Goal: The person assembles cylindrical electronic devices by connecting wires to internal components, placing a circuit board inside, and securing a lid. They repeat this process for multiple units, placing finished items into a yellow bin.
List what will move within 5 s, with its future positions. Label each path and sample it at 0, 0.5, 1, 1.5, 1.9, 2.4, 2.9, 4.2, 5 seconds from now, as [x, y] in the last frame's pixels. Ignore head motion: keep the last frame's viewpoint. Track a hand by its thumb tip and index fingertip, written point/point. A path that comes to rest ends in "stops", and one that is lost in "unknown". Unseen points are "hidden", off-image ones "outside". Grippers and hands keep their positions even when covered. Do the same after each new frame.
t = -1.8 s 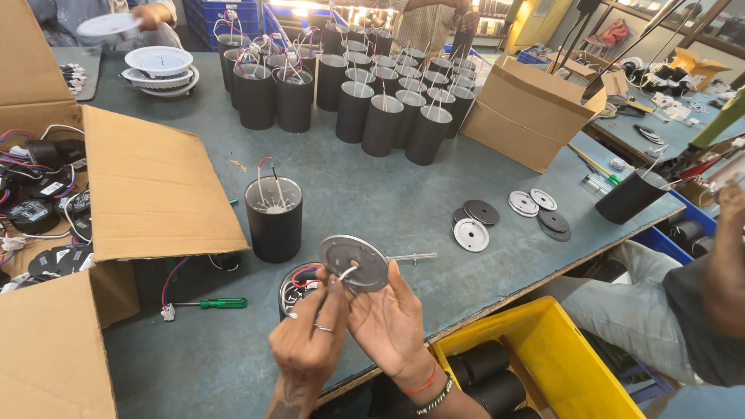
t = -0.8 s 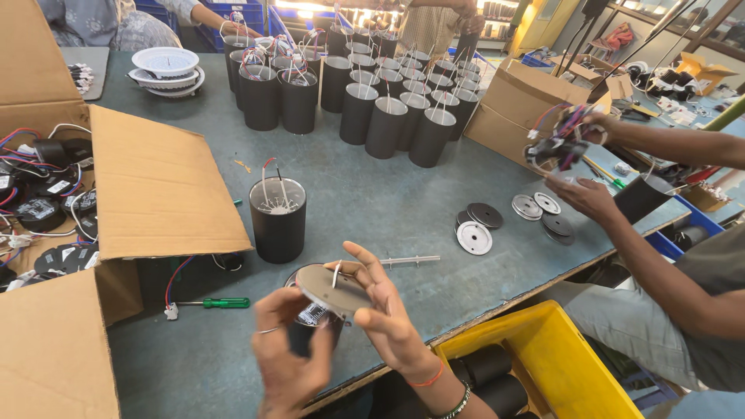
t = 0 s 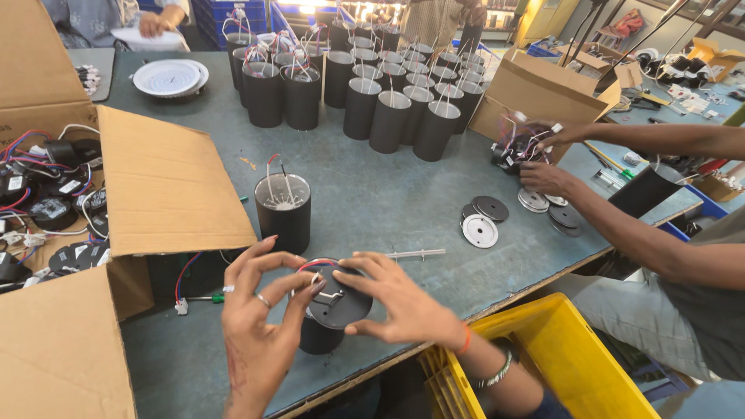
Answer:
black cylindrical housing: [320, 326] [323, 316] [330, 313] [332, 312] [334, 311] [334, 314] [334, 312] [332, 308] [326, 312]
round black lid: [335, 296] [339, 279] [330, 292] [331, 287] [333, 288] [332, 290] [331, 288] [336, 283] [326, 288]
flat metal bar tool: [416, 253] [416, 253] [416, 253] [416, 253] [416, 253] [416, 253] [416, 253] [416, 253] [320, 267]
left hand: [314, 288]/[313, 277] [338, 332]/[299, 262] [357, 330]/[307, 273] [357, 328]/[310, 278] [356, 329]/[311, 279] [356, 332]/[314, 282] [357, 331]/[315, 281] [347, 321]/[301, 278] [333, 308]/[298, 271]
right hand: [347, 336]/[334, 272] [355, 316]/[313, 260] [357, 319]/[302, 276] [359, 316]/[310, 269] [358, 313]/[309, 268] [365, 305]/[307, 273] [356, 310]/[313, 263] [394, 253]/[397, 229] [355, 277]/[343, 263]

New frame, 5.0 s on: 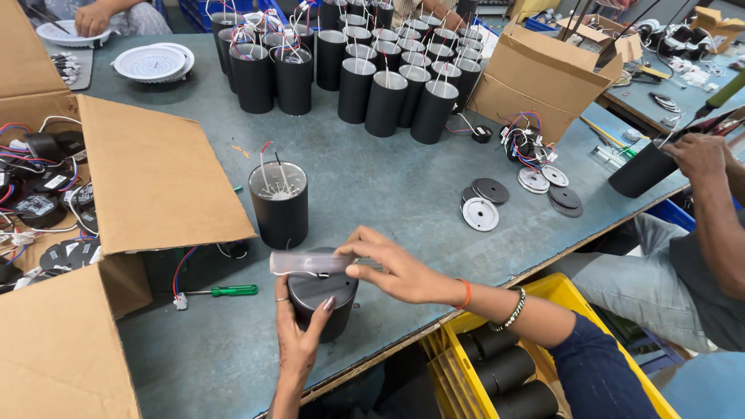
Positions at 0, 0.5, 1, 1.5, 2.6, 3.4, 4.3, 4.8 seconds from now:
black cylindrical housing: [321, 305] [325, 303] [328, 299] [336, 299] [321, 346] [345, 355] [379, 353] [373, 332]
round black lid: [321, 280] [327, 280] [332, 279] [338, 278] [374, 294] hidden hidden hidden
flat metal bar tool: [314, 263] [319, 266] [316, 264] [345, 271] [364, 283] [383, 321] [386, 298] [406, 292]
left hand: [329, 301]/[292, 264] [342, 305]/[297, 266] [358, 323]/[298, 271] [372, 311]/[302, 279] [307, 397]/[262, 351] [305, 371]/[290, 353] [359, 385]/[378, 383] [382, 383]/[356, 344]
right hand: [350, 270]/[338, 255] [347, 292]/[332, 261] [339, 293]/[317, 257] [327, 269]/[323, 237] [369, 326]/[344, 279] [381, 283]/[340, 307] [398, 290]/[354, 312] [403, 262]/[365, 283]

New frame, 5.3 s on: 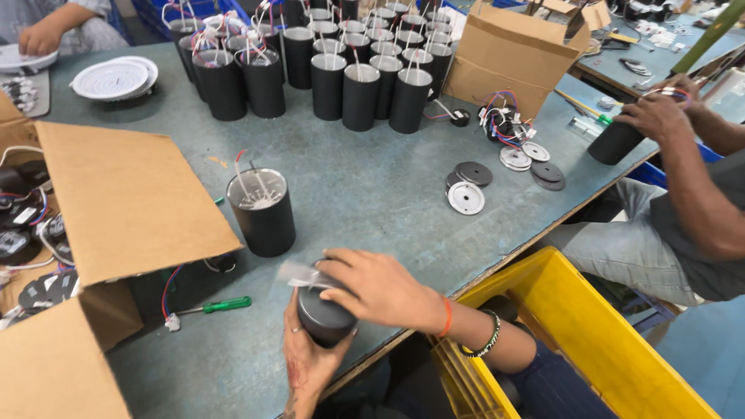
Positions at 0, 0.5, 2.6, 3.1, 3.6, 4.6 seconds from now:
black cylindrical housing: [326, 319] [332, 303] [604, 412] [585, 394] outside hidden
round black lid: [327, 303] [336, 274] [615, 402] hidden hidden hidden
flat metal bar tool: [312, 277] [326, 208] hidden hidden [285, 233] [285, 233]
black cylindrical housing: [262, 213] [262, 213] hidden hidden hidden [233, 203]
left hand: [354, 330]/[295, 288] [335, 324]/[295, 286] unknown
right hand: [327, 295]/[323, 266] [341, 220]/[334, 193] [588, 387]/[655, 408] [563, 378]/[616, 389] [559, 360]/[577, 350] [212, 213]/[243, 146]

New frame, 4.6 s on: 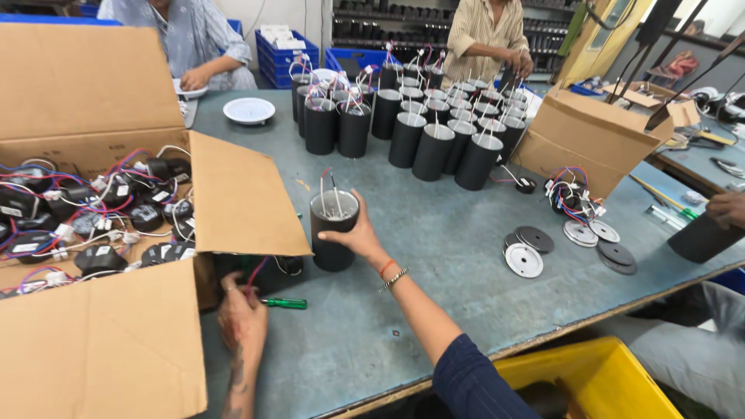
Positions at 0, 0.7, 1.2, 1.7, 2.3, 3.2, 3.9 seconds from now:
black cylindrical housing: [334, 230] [393, 306] stops
round black driver with wires: [287, 265] [353, 331] hidden hidden hidden hidden [317, 372]
left hand: [254, 290]/[238, 272] [329, 284]/[339, 265] unknown
right hand: [319, 235]/[352, 187] [387, 325]/[418, 268] unknown

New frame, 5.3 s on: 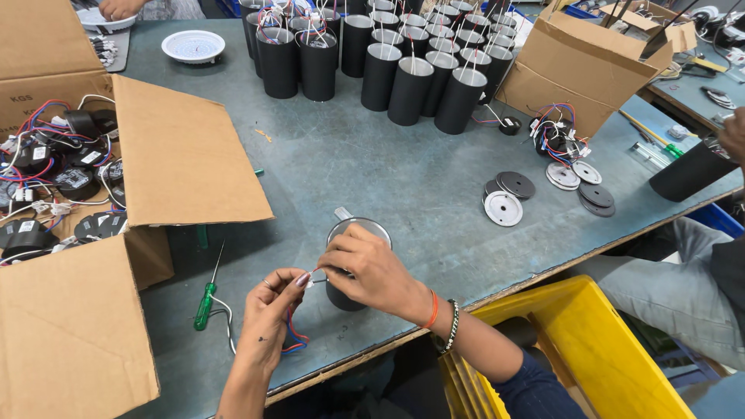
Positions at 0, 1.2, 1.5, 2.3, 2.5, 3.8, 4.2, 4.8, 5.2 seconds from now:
round black driver with wires: [255, 337] [255, 337] [255, 337] [353, 315] [383, 303] [376, 232] [364, 245] stops
left hand: [302, 279]/[306, 276] [310, 275]/[318, 270] [263, 308]/[270, 287] [379, 344]/[335, 305] [380, 338]/[348, 298] [364, 260]/[337, 221] [330, 253]/[321, 238] [342, 225]/[349, 203] [346, 224]/[341, 210]
right hand: [326, 273]/[322, 266] [325, 269]/[323, 263] [371, 290]/[368, 282] [361, 351]/[371, 308] [389, 333]/[393, 291] [366, 257]/[363, 219] [365, 263]/[371, 251] [376, 231]/[345, 231] [362, 230]/[351, 221]

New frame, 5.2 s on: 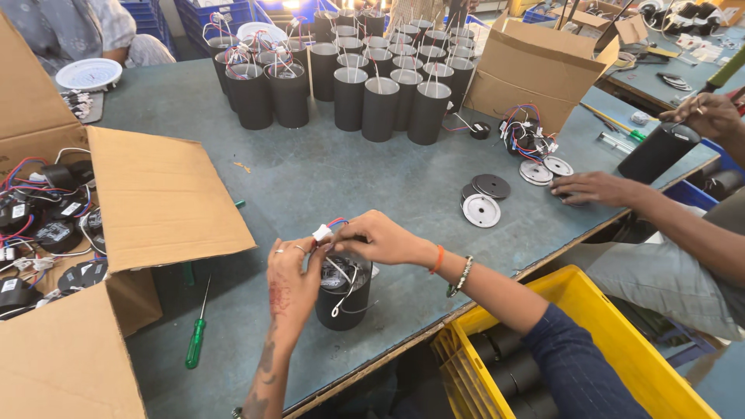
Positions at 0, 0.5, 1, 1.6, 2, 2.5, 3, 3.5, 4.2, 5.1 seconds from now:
round black driver with wires: [338, 275] [338, 275] [338, 275] [338, 275] [338, 275] [338, 275] [338, 275] [338, 275] [337, 288] [343, 290]
left hand: [323, 247]/[317, 233] [326, 249]/[325, 242] [335, 252]/[337, 246] [333, 250]/[335, 248] [335, 252]/[334, 247] [332, 263]/[326, 263] [328, 266]/[328, 265] [333, 269]/[338, 261] [330, 281]/[322, 282] [331, 284]/[326, 284]
right hand: [342, 250]/[330, 243] [350, 252]/[329, 233] [343, 249]/[352, 244] [357, 274]/[351, 249] [361, 278]/[354, 252] [346, 282]/[349, 268] [341, 278]/[336, 249] [342, 271]/[341, 257] [337, 259]/[326, 250] [378, 309]/[360, 287]

